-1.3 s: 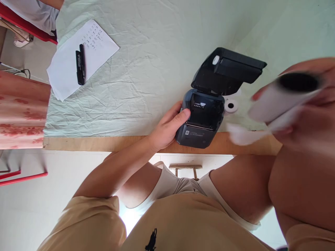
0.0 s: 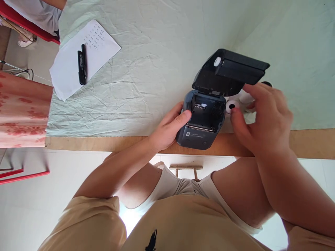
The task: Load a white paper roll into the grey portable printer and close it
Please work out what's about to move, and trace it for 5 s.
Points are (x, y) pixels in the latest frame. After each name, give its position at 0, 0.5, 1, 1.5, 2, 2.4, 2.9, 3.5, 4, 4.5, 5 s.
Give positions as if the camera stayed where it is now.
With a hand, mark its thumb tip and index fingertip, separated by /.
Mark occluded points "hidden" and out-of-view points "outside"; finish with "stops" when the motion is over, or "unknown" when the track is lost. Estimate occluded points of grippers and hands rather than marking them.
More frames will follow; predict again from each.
thicker white paper roll with narrow core: (231, 107) (232, 109) (232, 118) (233, 117) (235, 115) (236, 116) (222, 114) (214, 112) (208, 114) (205, 118) (205, 119)
left hand: (196, 109)/(197, 112) (197, 109)/(197, 111) (198, 111)/(198, 111) (197, 110)/(197, 113) (196, 111)/(197, 112) (196, 110)/(198, 111) (193, 109)/(195, 115) (193, 108)/(197, 114) (193, 109)/(197, 114) (205, 129)/(192, 89) (204, 139)/(190, 88)
right hand: (234, 108)/(233, 88) (225, 110)/(222, 105) (224, 122)/(219, 112) (223, 122)/(219, 108) (227, 122)/(220, 106) (222, 118)/(226, 101) (213, 114)/(212, 115) (212, 108)/(207, 117) (213, 114)/(206, 123) (210, 137)/(203, 130) (215, 125)/(238, 90)

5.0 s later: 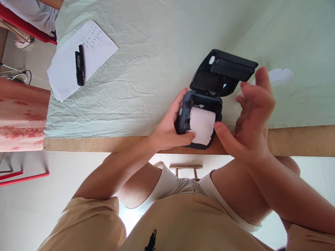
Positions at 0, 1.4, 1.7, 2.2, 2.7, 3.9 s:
left hand: (202, 138)/(188, 88) (194, 124)/(192, 97) (195, 123)/(193, 98) (192, 104)/(189, 110) (195, 104)/(189, 112) (197, 103)/(199, 105)
right hand: (213, 124)/(234, 89) (201, 127)/(206, 98) (200, 126)/(206, 98) (203, 129)/(209, 95) (199, 133)/(207, 96) (211, 109)/(204, 112)

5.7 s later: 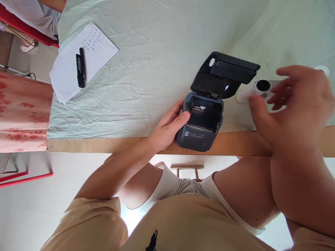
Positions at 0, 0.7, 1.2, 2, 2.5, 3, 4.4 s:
thin white paper roll with wide black core: (253, 91) (237, 104) (241, 102) (246, 101) (213, 111) (205, 119) hidden
left hand: (194, 105)/(198, 105) (195, 104)/(199, 103) (196, 104)/(199, 103) (196, 104)/(199, 103) (194, 107)/(198, 104) (194, 107)/(198, 105) (195, 132)/(197, 108)
right hand: (238, 101)/(261, 75) (232, 109)/(229, 98) (232, 111)/(231, 89) (233, 107)/(236, 84) (209, 110)/(202, 113) (205, 120)/(202, 129) (202, 130)/(204, 98)

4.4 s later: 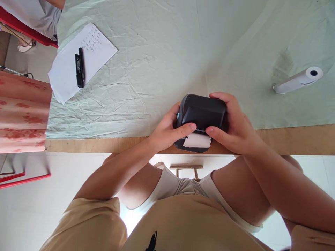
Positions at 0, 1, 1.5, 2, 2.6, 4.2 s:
grey portable printer: (201, 121) (200, 118) (200, 113) (199, 117) stops
thin white paper roll with wide black core: hidden hidden (202, 113) (200, 110) (203, 115) (237, 97)
left hand: (194, 131)/(195, 107) (188, 99)/(187, 116) (193, 109)/(193, 110) (193, 110)/(194, 114) (191, 110)/(195, 113) (189, 103)/(193, 111)
right hand: (201, 129)/(202, 98) (197, 136)/(207, 91) (233, 112)/(239, 91) (214, 104)/(207, 111) (204, 120)/(198, 113) unknown

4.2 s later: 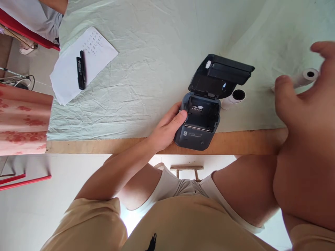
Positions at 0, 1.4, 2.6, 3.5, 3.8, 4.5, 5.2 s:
thicker white paper roll with narrow core: (301, 79) (242, 114) (200, 118) hidden hidden hidden hidden
left hand: (188, 104)/(192, 112) (189, 105)/(194, 110) (199, 134)/(189, 94) (191, 133)/(194, 108) (191, 132)/(194, 110) (182, 102)/(193, 114) (179, 110)/(191, 115)

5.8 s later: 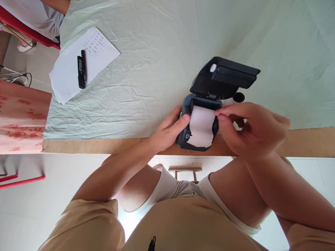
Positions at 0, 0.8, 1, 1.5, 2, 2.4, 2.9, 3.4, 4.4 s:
thin white paper roll with wide black core: (233, 100) (233, 100) (233, 100) (233, 100) (229, 112) (233, 113) (210, 113) (203, 118) hidden
thicker white paper roll with narrow core: (203, 118) (264, 95) (274, 91) (257, 92) stops
left hand: (188, 113)/(193, 117) (187, 110)/(195, 113) (188, 110)/(195, 113) (187, 109)/(195, 112) (189, 108)/(195, 111) (188, 107)/(195, 113) (190, 112)/(197, 112) (189, 113)/(196, 110) (193, 130)/(195, 101)

